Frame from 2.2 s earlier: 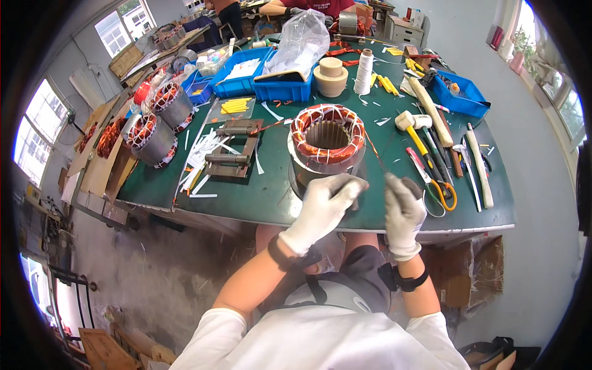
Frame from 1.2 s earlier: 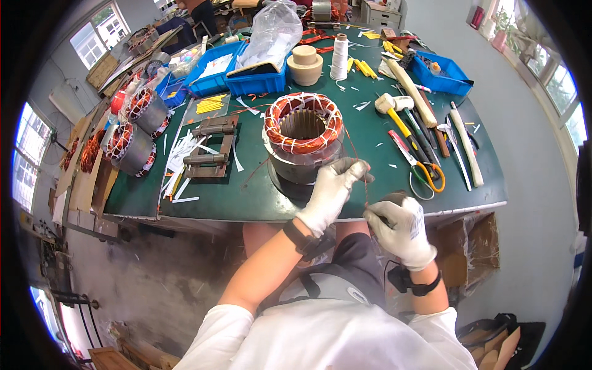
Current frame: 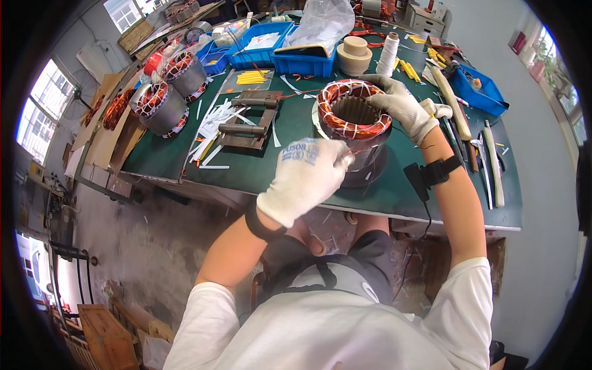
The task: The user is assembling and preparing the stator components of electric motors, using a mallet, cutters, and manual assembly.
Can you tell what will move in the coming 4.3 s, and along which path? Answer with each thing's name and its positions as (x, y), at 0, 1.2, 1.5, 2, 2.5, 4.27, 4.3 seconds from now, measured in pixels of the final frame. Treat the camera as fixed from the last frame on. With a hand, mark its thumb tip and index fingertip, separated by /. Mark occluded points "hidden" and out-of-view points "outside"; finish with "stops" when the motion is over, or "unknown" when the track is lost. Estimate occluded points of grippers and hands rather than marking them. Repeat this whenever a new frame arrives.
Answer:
scissors with orange and green handles: (466, 175) (466, 175) (453, 175) (459, 181) (375, 204) (439, 184) (439, 184)
left hand: (343, 156)/(342, 152) (324, 142)/(321, 137) (325, 142)/(324, 136) (348, 166)/(347, 169) (358, 179)/(353, 184) (374, 258)/(379, 208) (372, 256)/(373, 205)
right hand: (371, 101)/(363, 82) (422, 120)/(422, 107) (446, 204)/(454, 182) (459, 204)/(465, 187) (364, 226)/(376, 216) (374, 248)/(369, 236) (373, 247)/(369, 235)

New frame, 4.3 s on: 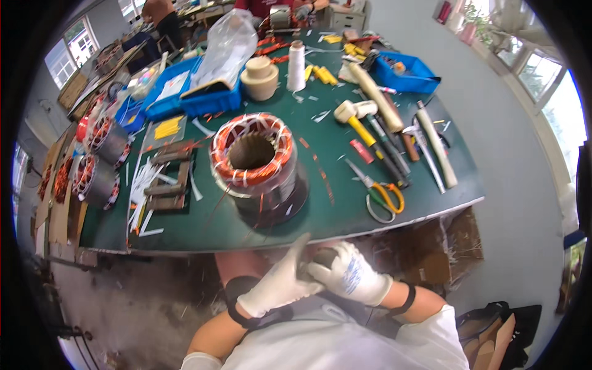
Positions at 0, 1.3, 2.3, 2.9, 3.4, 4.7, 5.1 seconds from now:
white marker with pink tip: (420, 105) (420, 105) (420, 105) (426, 106) (417, 104) (352, 266) (334, 255)
left hand: (320, 286)/(309, 234) (262, 221)/(224, 202) (192, 216)/(189, 198) (244, 184)/(243, 169) (274, 204)/(235, 156) (329, 271)/(322, 254) (312, 278)/(317, 256)
right hand: (318, 278)/(309, 268) (304, 130)/(297, 126) (416, 112)/(412, 110) (427, 114)/(430, 110) (412, 117)/(420, 106) (343, 258)/(337, 253) (315, 263)/(313, 260)

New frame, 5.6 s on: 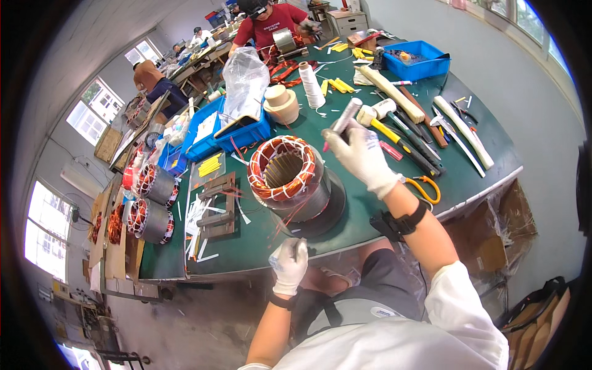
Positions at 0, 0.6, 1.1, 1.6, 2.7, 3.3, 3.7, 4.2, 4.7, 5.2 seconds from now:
white marker with pink tip: (343, 122) (343, 117) (369, 156) (355, 159) (367, 241) (444, 97) hidden hidden hidden hidden
pink marker cap: hidden hidden (279, 245) (284, 249) (343, 262) hidden hidden hidden hidden hidden
left hand: (303, 242)/(301, 243) (303, 244)/(300, 243) (285, 247)/(285, 237) (289, 248)/(283, 241) (337, 259)/(340, 247) (324, 238)/(319, 230) (326, 236)/(319, 224) (275, 236)/(253, 220) (287, 252)/(267, 233) (302, 213)/(272, 178)
right hand: (326, 134)/(334, 137) (326, 135)/(333, 133) (351, 156)/(349, 159) (343, 160)/(339, 165) (353, 243)/(350, 253) (438, 94)/(435, 98) (393, 187)/(384, 179) (351, 205)/(347, 181) (297, 192)/(289, 170) (261, 189)/(248, 166)

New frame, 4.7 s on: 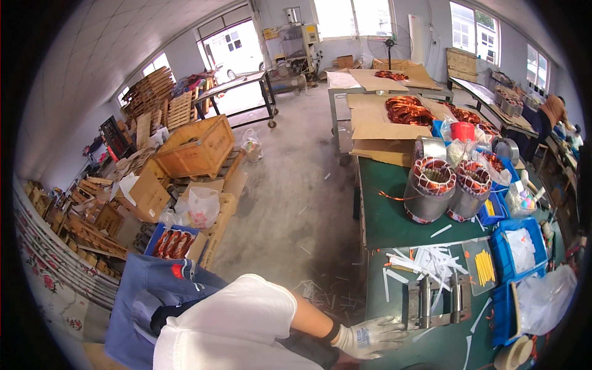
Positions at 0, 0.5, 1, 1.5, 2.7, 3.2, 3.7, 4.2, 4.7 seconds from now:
steel stator with laced copper windings: outside outside outside outside outside (390, 277) (279, 169) (264, 129) (278, 93)
left hand: (375, 357)/(401, 344) outside (458, 314)/(458, 317) outside (432, 361)/(433, 352) (367, 266)/(371, 266) (272, 168)/(275, 174) (255, 133)/(257, 138) (276, 99)/(276, 105)

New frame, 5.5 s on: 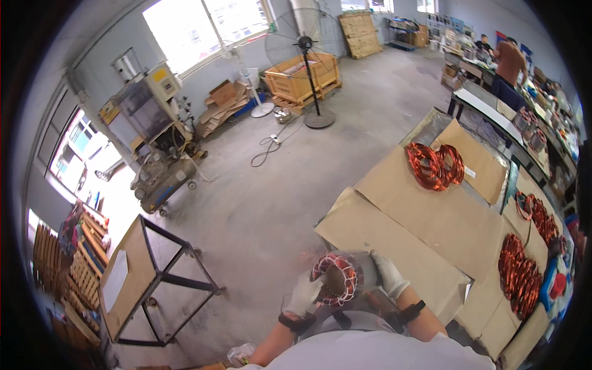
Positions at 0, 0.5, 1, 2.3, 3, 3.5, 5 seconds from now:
steel stator with laced copper windings: (342, 278) (330, 224) (343, 214) stops
left hand: (324, 277)/(324, 274) (317, 222)/(315, 224) (331, 215)/(326, 212) (456, 357)/(460, 347) outside/(504, 368) unknown
right hand: (375, 252)/(365, 259) (358, 216)/(349, 219) (388, 244)/(388, 244) outside outside unknown

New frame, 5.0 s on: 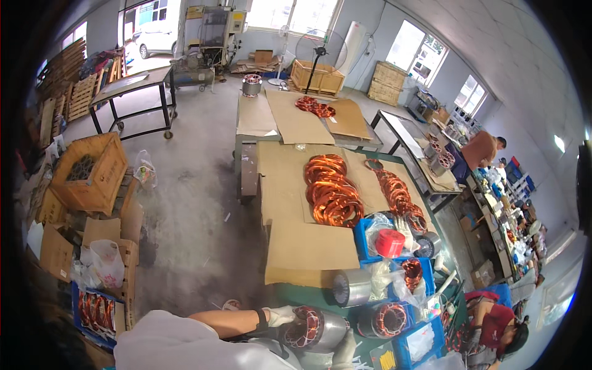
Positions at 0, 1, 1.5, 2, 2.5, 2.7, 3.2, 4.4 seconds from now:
steel stator with laced copper windings: (314, 330) (204, 169) (224, 116) (244, 111) (255, 109) (256, 106) (250, 94) (250, 94)
left hand: (295, 324)/(303, 321) (195, 168)/(199, 170) (215, 116)/(217, 117) (236, 109)/(241, 108) (248, 103)/(248, 105) (251, 103)/(249, 105) (243, 74)/(245, 75) (253, 254)/(263, 265)
right hand: (351, 330)/(343, 325) (220, 156)/(224, 165) (238, 105)/(239, 115) (262, 106)/(258, 112) (269, 106)/(270, 115) (265, 99)/(266, 110) (244, 102)/(248, 107) (143, 273)/(143, 277)

